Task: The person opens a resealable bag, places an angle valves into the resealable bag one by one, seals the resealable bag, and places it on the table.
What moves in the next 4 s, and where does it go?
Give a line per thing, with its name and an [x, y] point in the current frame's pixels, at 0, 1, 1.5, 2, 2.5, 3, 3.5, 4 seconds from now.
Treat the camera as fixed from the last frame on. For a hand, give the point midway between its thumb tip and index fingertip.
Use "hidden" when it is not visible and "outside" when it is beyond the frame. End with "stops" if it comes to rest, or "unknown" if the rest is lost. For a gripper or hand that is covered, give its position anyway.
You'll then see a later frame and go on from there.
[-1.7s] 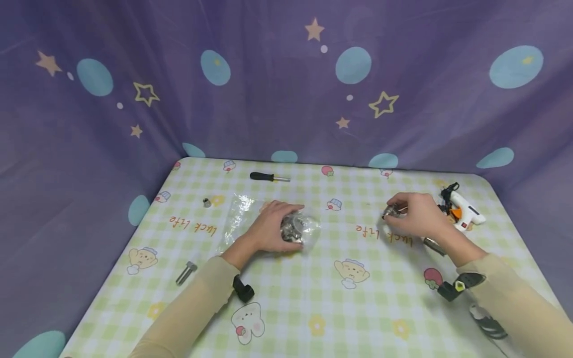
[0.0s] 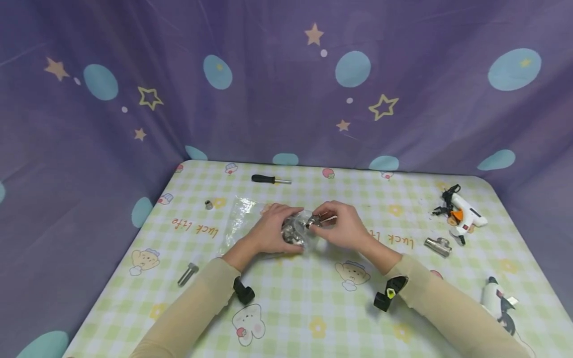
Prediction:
metal angle valve: [312, 221] [301, 229] [294, 230] hidden hidden hidden hidden hidden
right hand: [305, 222] [296, 223] [294, 226] [311, 224] [365, 209] [406, 216] [419, 239] [424, 246]

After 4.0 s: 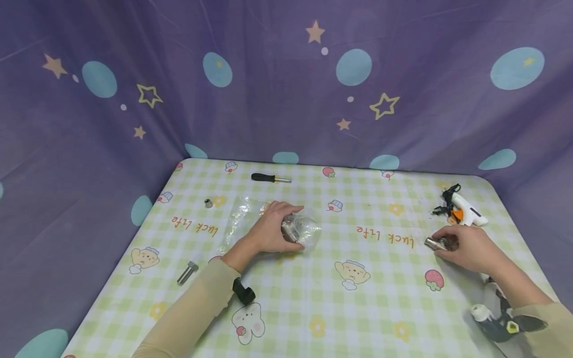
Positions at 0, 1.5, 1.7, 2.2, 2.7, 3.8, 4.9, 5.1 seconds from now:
clear resealable bag: [294, 229] [294, 228] [295, 228] [295, 228] [297, 229] [290, 235] [295, 236] [307, 234]
metal angle valve: [440, 243] [320, 217] [313, 218] [304, 221] [302, 221] hidden hidden hidden
left hand: [297, 228] [299, 225] [299, 224] [299, 225] [300, 226] [299, 204] [299, 192] [296, 185]
right hand: [425, 246] [312, 221] [307, 222] [298, 220] [310, 227] [305, 250] [326, 244] [345, 232]

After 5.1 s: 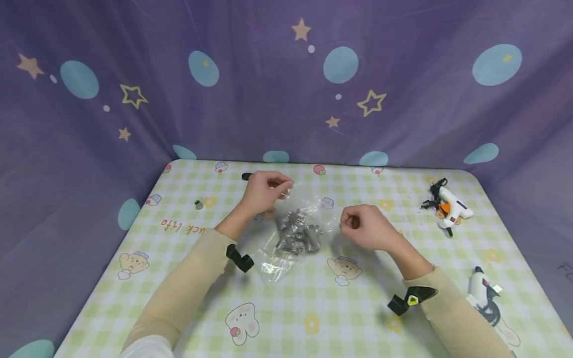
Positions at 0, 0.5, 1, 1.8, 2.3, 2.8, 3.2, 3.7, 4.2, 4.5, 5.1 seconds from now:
clear resealable bag: [298, 233] [317, 218] [334, 201] [329, 210] [326, 215] stops
left hand: [286, 184] [286, 175] [286, 174] [284, 181] [291, 183] [296, 185] [299, 187] [308, 186] [307, 185] [304, 187] [316, 187]
right hand: [336, 229] [360, 196] [378, 169] [366, 176] [303, 179] [301, 182] [306, 187] [314, 181] [324, 180] [334, 180] [334, 181]

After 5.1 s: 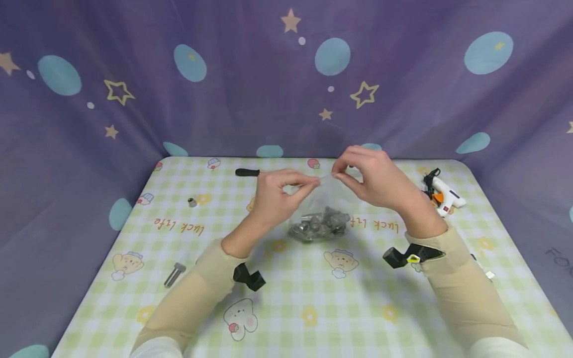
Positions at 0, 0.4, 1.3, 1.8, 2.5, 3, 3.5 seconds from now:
clear resealable bag: [321, 209] [321, 208] [324, 209] [324, 208] [324, 200] [316, 191] [316, 209]
left hand: [311, 182] [306, 180] [301, 182] [299, 182] [299, 205] [295, 198] [292, 211]
right hand: [328, 175] [334, 177] [362, 178] [364, 178] [348, 183] [336, 206] [338, 217]

